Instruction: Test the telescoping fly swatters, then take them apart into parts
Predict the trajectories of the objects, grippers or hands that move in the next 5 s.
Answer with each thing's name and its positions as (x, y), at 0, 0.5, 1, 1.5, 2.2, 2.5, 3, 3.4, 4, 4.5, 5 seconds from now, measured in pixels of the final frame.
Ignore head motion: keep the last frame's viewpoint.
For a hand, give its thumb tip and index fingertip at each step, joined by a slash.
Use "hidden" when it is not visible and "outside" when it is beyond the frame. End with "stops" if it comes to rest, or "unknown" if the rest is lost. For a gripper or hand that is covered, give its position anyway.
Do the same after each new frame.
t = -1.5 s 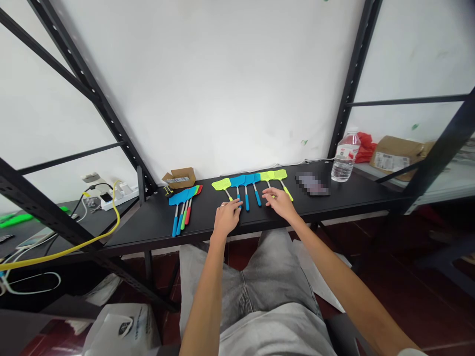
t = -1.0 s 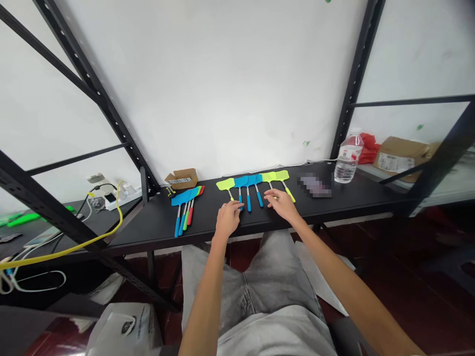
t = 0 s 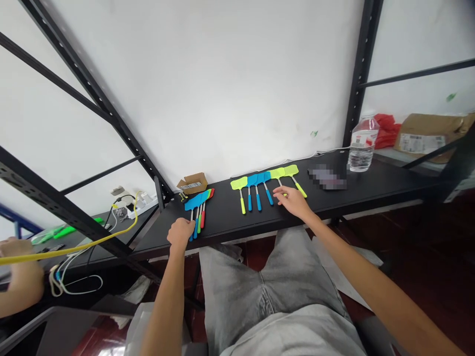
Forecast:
blue telescoping fly swatter: (192, 213) (208, 195) (266, 192) (272, 199) (274, 203) (267, 207) (272, 205) (278, 203) (270, 209) (252, 213) (254, 212)
left hand: (195, 222)/(191, 224) (206, 210)/(204, 211) (260, 208)/(259, 208) (276, 205)/(275, 212) (275, 206)/(280, 218) (268, 215)/(273, 226) (267, 221)/(270, 226) (271, 223)/(274, 232) (267, 226)/(267, 236) (258, 220)/(262, 224) (257, 219)/(264, 226)
right hand: (278, 195)/(273, 194) (278, 194)/(274, 193) (273, 187)/(267, 188) (272, 189)/(269, 195) (272, 188)/(271, 193) (266, 193)/(266, 198) (279, 182)/(278, 186) (293, 173)/(292, 178) (282, 178)/(278, 183) (251, 210)/(251, 216) (252, 211)/(255, 219)

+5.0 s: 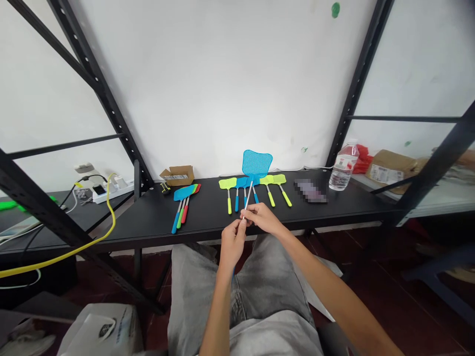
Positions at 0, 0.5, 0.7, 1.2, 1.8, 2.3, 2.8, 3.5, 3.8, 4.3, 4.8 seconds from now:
blue telescoping fly swatter: (245, 213) (249, 214) (253, 212) (272, 211) (272, 210) (250, 204) (256, 202) (270, 201) (268, 206) (266, 211) (264, 218)
left hand: (245, 221)/(250, 228) (250, 219)/(253, 231) (254, 219)/(256, 231) (269, 224)/(270, 240) (264, 229)/(263, 244) (250, 219)/(252, 232) (255, 217)/(257, 233) (264, 227)/(264, 244) (260, 238)/(257, 255) (253, 255)/(251, 274) (250, 269)/(245, 288)
right hand: (241, 211)/(242, 220) (247, 203)/(247, 213) (252, 198)/(252, 209) (276, 185)/(276, 192) (279, 184)/(277, 189) (244, 213)/(245, 218) (250, 202)/(251, 211) (268, 188)/(267, 196) stops

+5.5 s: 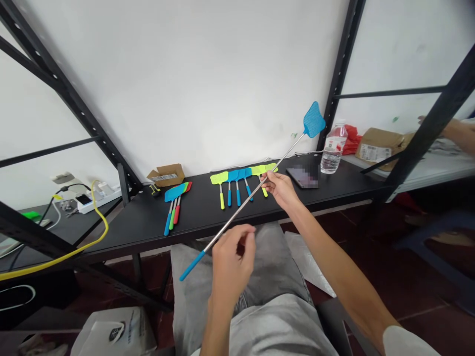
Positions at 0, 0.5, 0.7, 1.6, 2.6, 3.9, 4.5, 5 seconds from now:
blue telescoping fly swatter: (255, 192) (239, 194) (225, 205) (207, 211) (228, 206) (214, 219) (226, 214) (238, 206)
left hand: (252, 236)/(255, 232) (216, 208)/(223, 209) (215, 207)/(223, 208) (185, 219)/(191, 220) (179, 221)/(190, 222) (178, 229)/(182, 249) (203, 221)/(210, 241) (191, 226)/(195, 246)
right hand: (266, 171)/(264, 176) (254, 184)/(251, 185) (242, 192)/(240, 195) (280, 169)/(268, 174) (319, 160)/(297, 166) (301, 166)/(284, 172) (291, 163)/(273, 174) (310, 159)/(288, 168)

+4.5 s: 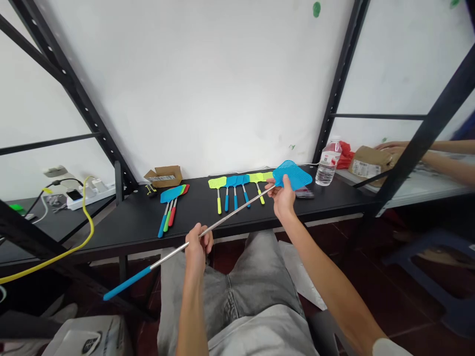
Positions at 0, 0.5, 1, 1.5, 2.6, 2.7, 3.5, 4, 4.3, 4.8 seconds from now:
blue telescoping fly swatter: (224, 219) (237, 210) (233, 214) (231, 216) (240, 214) (241, 213) (249, 210) (252, 208) (251, 208) (253, 212)
left hand: (201, 224)/(206, 245) (188, 228)/(190, 249) (185, 230)/(187, 250) (199, 227)/(201, 248) (221, 221)/(229, 230) (223, 222)/(229, 228) (219, 223)/(228, 225) (226, 225)/(234, 240) (225, 228)/(230, 239) (224, 227)/(227, 245)
right hand: (289, 173)/(272, 182) (307, 170)/(287, 177) (302, 173)/(282, 178) (280, 180)/(261, 187) (294, 177)/(275, 182) (296, 178)/(275, 183) (292, 173)/(282, 181) (287, 170)/(278, 183) stops

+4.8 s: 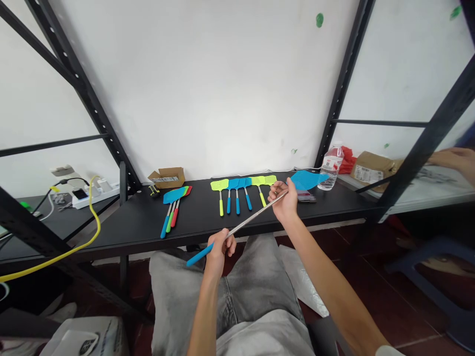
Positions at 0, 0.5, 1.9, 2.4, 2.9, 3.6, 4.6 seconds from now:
blue telescoping fly swatter: (255, 215) (254, 215) (250, 218) (274, 206) (289, 205) (278, 205) (263, 208)
left hand: (226, 229)/(229, 247) (225, 232)/(226, 245) (227, 231)/(229, 248) (224, 231)/(230, 248) (250, 241)/(242, 258) (239, 238)/(230, 257) (244, 235)/(240, 256)
right hand: (290, 176)/(279, 186) (293, 174)/(280, 185) (279, 177)/(268, 190) (307, 170)/(294, 181) (316, 169)/(303, 179) (307, 168)/(294, 183) (269, 181)/(254, 202)

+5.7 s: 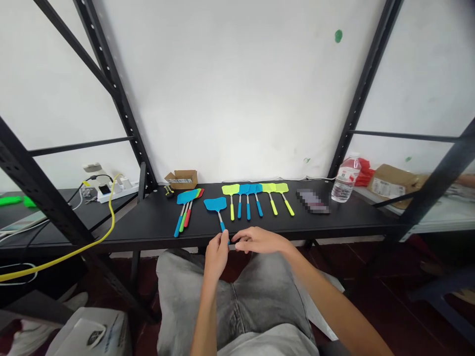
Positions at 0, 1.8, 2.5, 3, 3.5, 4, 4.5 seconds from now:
blue telescoping fly swatter: (220, 217) (209, 214) (210, 211) (213, 206) (218, 200) (219, 195) (219, 195)
red fly swatter: (191, 206) (191, 206) (191, 206) (191, 206) (191, 206) (193, 202) (248, 183)
right hand: (237, 247)/(231, 243) (236, 252)/(231, 245) (237, 253)/(231, 245) (238, 250)/(232, 243) (239, 249)/(234, 242) (240, 247)/(233, 241) (252, 208)/(248, 206)

